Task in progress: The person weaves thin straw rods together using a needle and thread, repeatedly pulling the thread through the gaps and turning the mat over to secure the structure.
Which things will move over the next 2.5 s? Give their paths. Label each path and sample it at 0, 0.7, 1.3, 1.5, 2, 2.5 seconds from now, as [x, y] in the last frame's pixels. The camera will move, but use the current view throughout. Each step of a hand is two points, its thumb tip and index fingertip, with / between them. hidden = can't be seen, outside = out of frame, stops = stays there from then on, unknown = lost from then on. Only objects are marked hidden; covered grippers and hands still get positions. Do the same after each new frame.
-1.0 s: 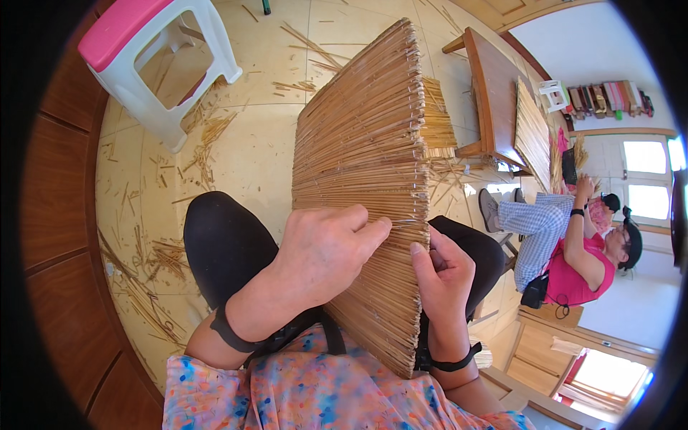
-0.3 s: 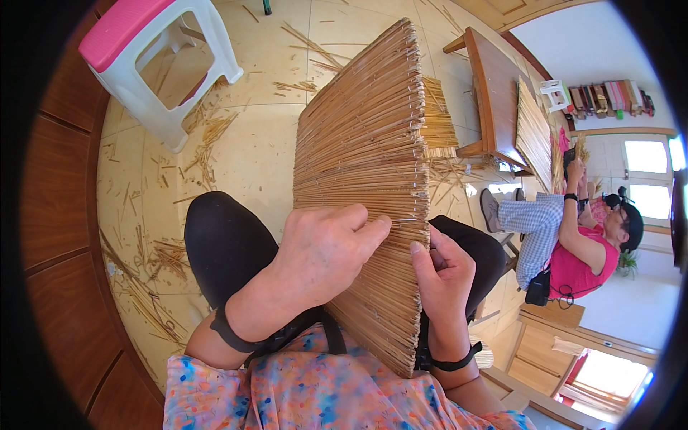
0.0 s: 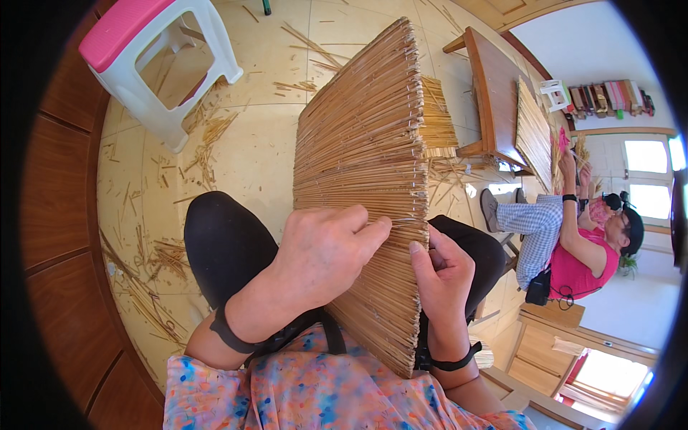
large woven straw mat: [365, 183] [365, 183] [364, 183] [365, 182] [365, 182] [350, 185]
thin metal needle with thread: [401, 220] [401, 221] [399, 220] [399, 221] [400, 219] [368, 218]
left hand: [364, 242]/[378, 225] [362, 240]/[381, 222] [362, 241]/[375, 224] [362, 242]/[375, 224] [363, 242]/[370, 230] [323, 233]/[345, 218]

